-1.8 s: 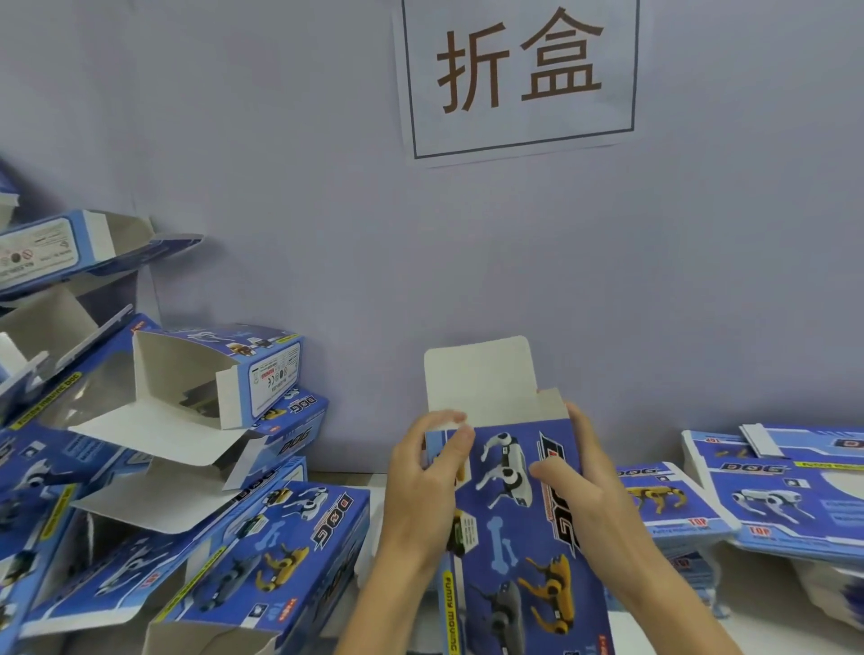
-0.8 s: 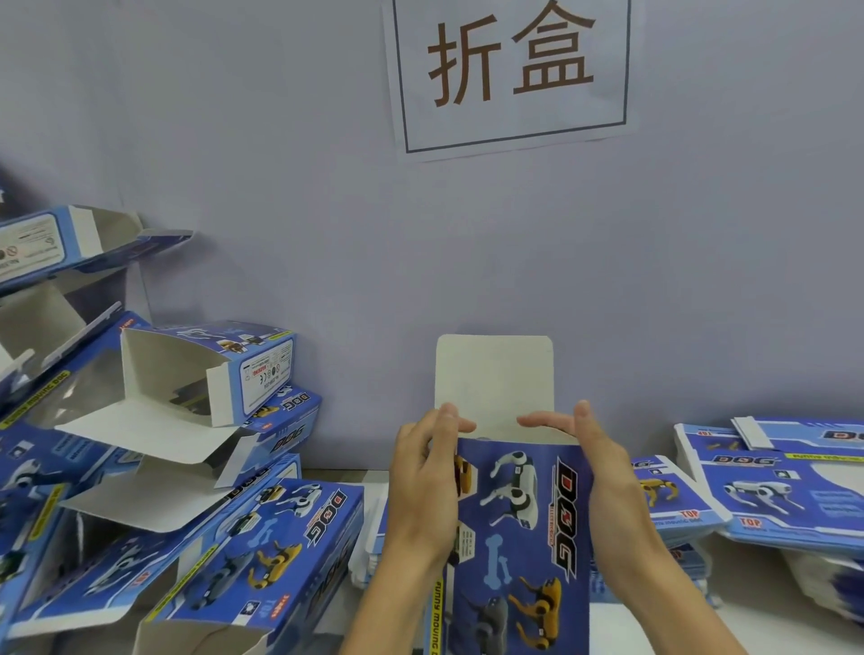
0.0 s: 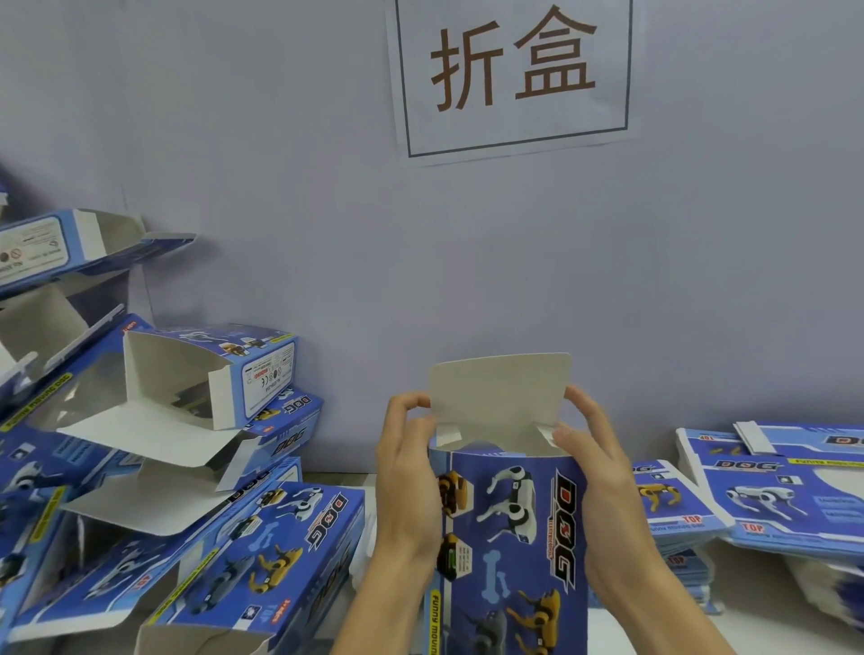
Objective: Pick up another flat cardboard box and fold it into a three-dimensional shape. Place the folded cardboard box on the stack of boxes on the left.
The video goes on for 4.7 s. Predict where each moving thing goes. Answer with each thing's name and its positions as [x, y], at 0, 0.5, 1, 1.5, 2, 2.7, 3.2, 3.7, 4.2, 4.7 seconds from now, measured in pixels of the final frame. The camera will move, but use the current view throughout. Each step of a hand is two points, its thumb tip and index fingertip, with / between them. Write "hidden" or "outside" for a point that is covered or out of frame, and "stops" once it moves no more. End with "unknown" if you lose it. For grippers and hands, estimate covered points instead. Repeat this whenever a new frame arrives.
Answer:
blue robot dog cardboard box: [508, 543] [507, 546] [508, 539] [545, 522] [565, 572] [562, 566] [594, 488] [548, 346] outside outside
blue robot dog cardboard box: [657, 497] [657, 497] [657, 497] [657, 497] [657, 497] [657, 497] [657, 497] [657, 497] [657, 497] [526, 503]
left hand: [436, 418]/[447, 415] [429, 420]/[445, 412] [394, 386]/[418, 373] [420, 389]/[425, 394] [491, 440]/[492, 430] [485, 441]/[484, 422] [473, 502]/[468, 444] [410, 294]/[440, 347] [510, 458]/[491, 425] [480, 547]/[483, 496]
right hand: [547, 428]/[546, 391] [541, 434]/[527, 426] [529, 412]/[543, 374] [569, 412]/[553, 455] [531, 436]/[531, 434] [536, 455]/[527, 437] [739, 393]/[754, 382] [553, 336]/[483, 314] [584, 495]/[558, 466] [534, 501]/[522, 465]

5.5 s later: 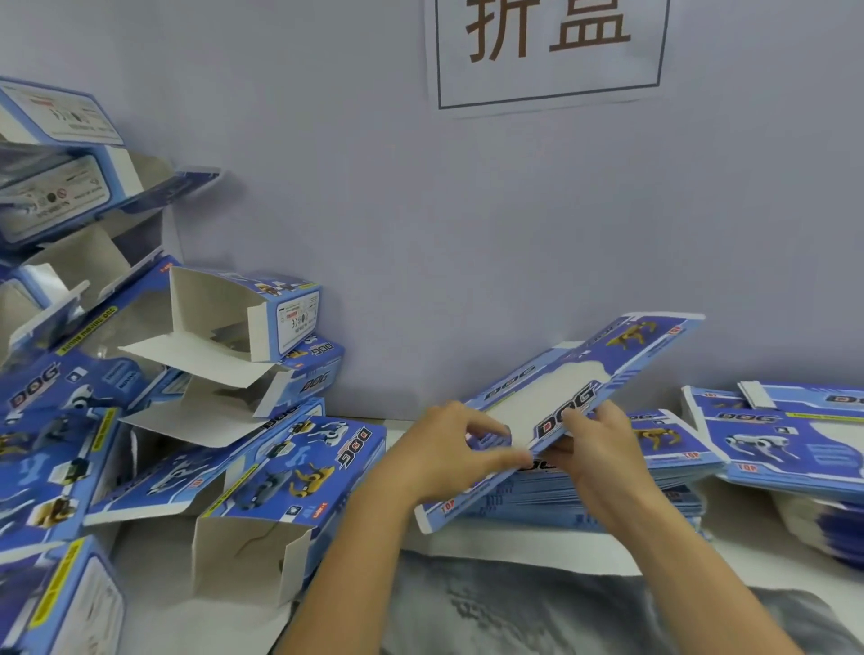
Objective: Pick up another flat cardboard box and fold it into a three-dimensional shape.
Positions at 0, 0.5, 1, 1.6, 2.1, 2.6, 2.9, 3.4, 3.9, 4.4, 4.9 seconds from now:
blue robot dog cardboard box: [553, 405] [573, 336] [561, 344] [544, 355] [586, 322] [657, 267] [625, 257] [558, 319] [485, 333] [572, 309] [598, 317]
left hand: [532, 454]/[513, 426] [480, 341]/[406, 304] [547, 361]/[477, 312] [483, 326]/[460, 317] unknown
right hand: [562, 414]/[546, 398] [623, 341]/[606, 318] [568, 356]/[564, 323] [590, 339]/[631, 316] unknown

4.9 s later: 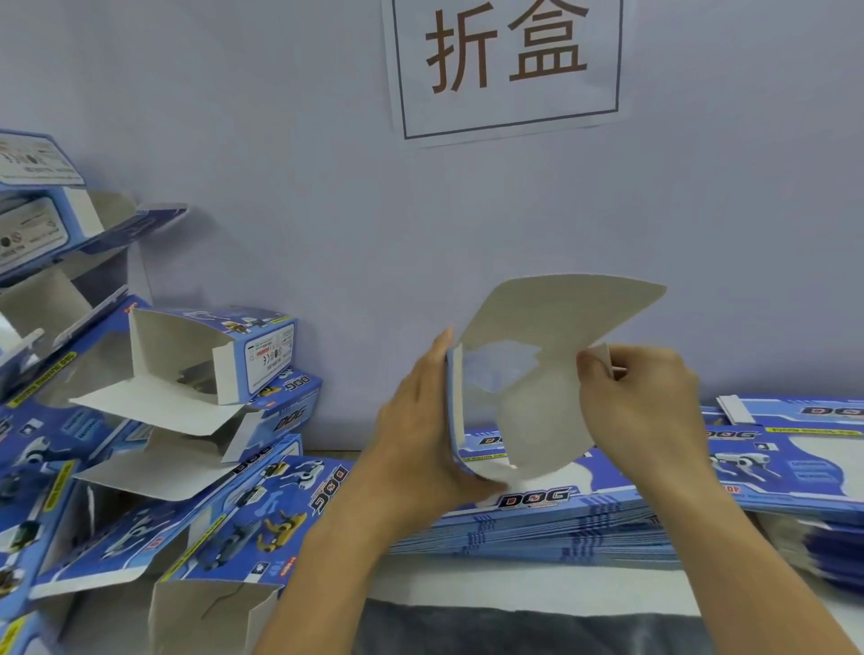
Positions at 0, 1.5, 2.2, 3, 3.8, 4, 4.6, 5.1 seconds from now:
blue robot dog cardboard box: [529, 385] [489, 394] [491, 435] [503, 461] [490, 458] [488, 459] [576, 505] [571, 526]
left hand: [519, 492]/[463, 329] [474, 330]/[430, 298] [487, 338]/[419, 286] [423, 345]/[409, 283] [374, 347]/[405, 358] [374, 339]/[407, 320] [405, 335]/[409, 336] unknown
right hand: [590, 353]/[612, 406] [521, 362]/[509, 343] [511, 359]/[573, 270] [553, 339]/[554, 274] [586, 350]/[542, 361] [562, 349]/[534, 308] [566, 376]/[530, 376] unknown

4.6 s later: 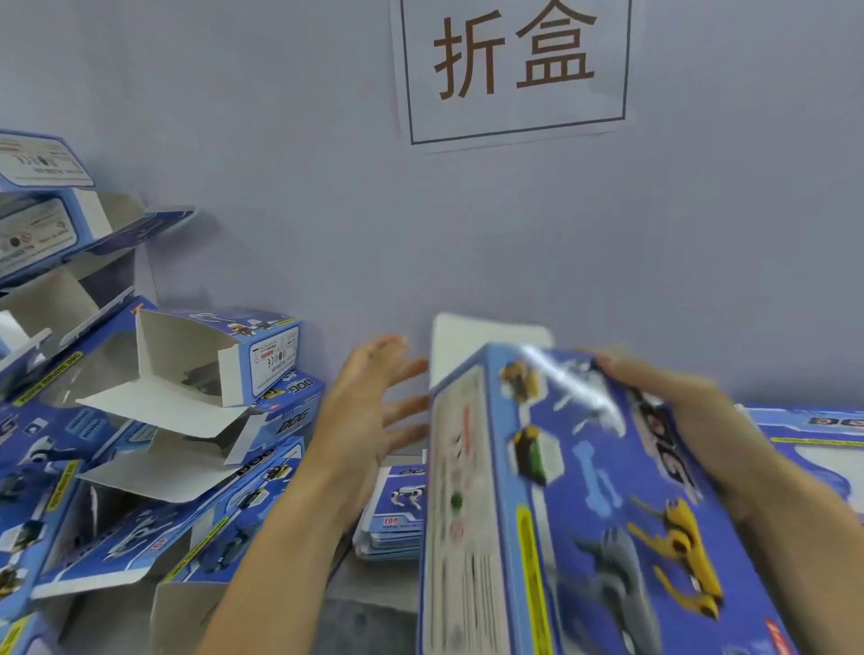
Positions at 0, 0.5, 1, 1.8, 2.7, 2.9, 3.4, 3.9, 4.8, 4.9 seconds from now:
blue robot dog cardboard box: [581, 513] [575, 535] [571, 554] [567, 540] [526, 432] [503, 445] [510, 465] [496, 464] [505, 461] [508, 460]

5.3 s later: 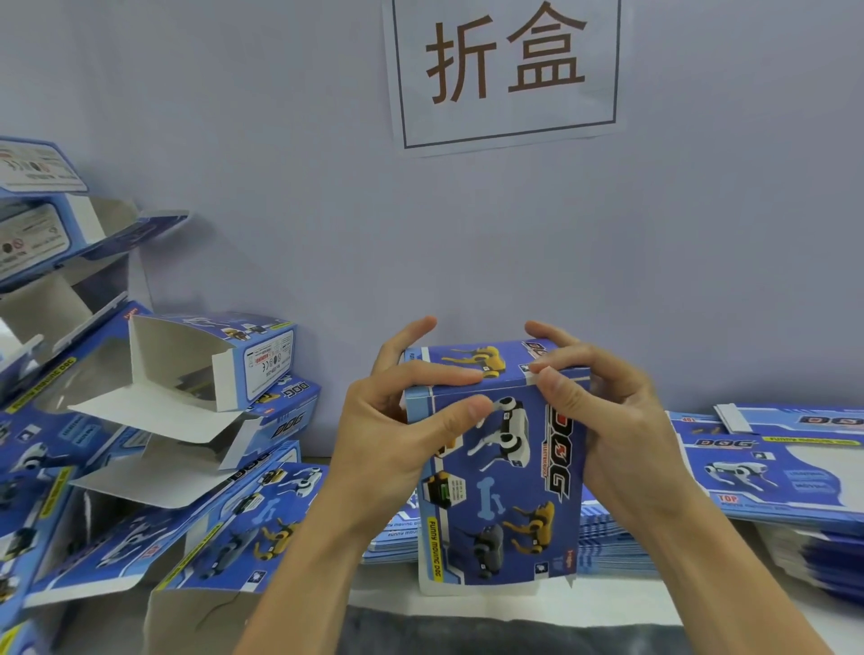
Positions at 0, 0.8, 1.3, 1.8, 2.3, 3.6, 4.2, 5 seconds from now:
blue robot dog cardboard box: [497, 466] [371, 345] [504, 360] [495, 484] [475, 523] [506, 503] [497, 549] [485, 555]
left hand: [482, 408]/[476, 379] [255, 353]/[270, 365] [439, 364]/[386, 350] [459, 402]/[436, 353] [414, 386]/[440, 422] [398, 354]/[407, 354] [430, 408]/[438, 408] [450, 423]/[454, 415]
right hand: [542, 376]/[537, 373] [402, 453]/[432, 495] [525, 374]/[551, 335] [500, 407]/[534, 345] [497, 429]/[490, 421] [526, 381]/[508, 378] [509, 425]/[498, 396] [509, 415]/[505, 410]

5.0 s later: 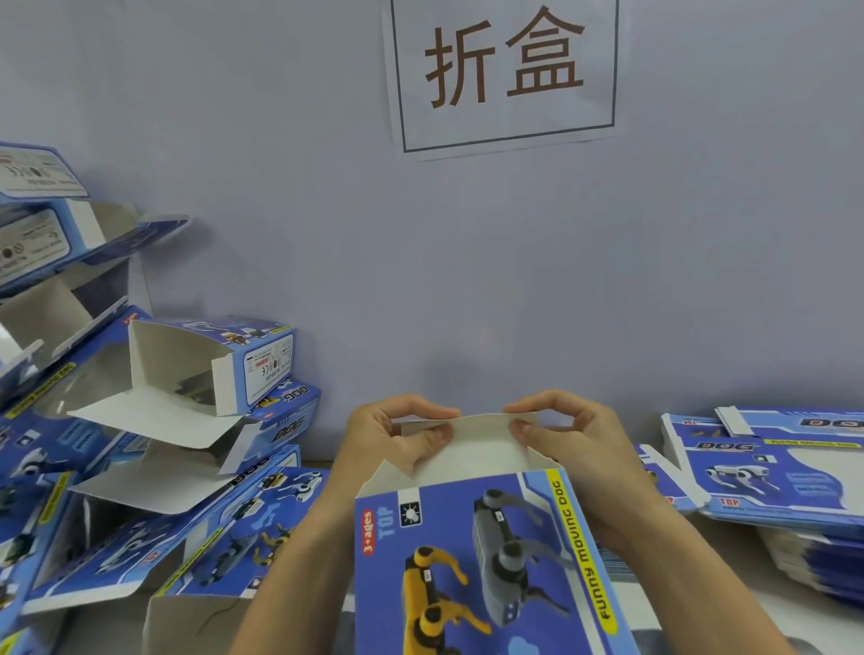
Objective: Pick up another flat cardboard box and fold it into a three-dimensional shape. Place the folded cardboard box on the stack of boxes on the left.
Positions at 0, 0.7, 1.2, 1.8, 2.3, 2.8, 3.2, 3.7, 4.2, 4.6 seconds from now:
blue robot dog cardboard box: [486, 560] [493, 470] [472, 342] [97, 74] outside stops
blue robot dog cardboard box: [627, 482] [627, 482] [627, 482] [627, 482] [534, 487] [545, 479] [527, 360] [486, 361] [497, 372] [511, 406]
left hand: [450, 427]/[453, 419] [441, 357]/[455, 358] [396, 374]/[408, 356] [225, 307]/[258, 258] [476, 545]/[453, 467] [458, 498]/[454, 467] [413, 392]/[358, 357] [384, 351]/[397, 339] [465, 369]/[434, 348] [442, 381]/[458, 365]
right hand: [509, 420]/[505, 415] [551, 360]/[555, 315] [666, 368]/[650, 349] [538, 443]/[522, 426] [483, 534]/[486, 479] [509, 492]/[494, 470] [572, 372]/[562, 387] [565, 353]/[549, 337] [563, 354]/[553, 346] [562, 339]/[595, 267]

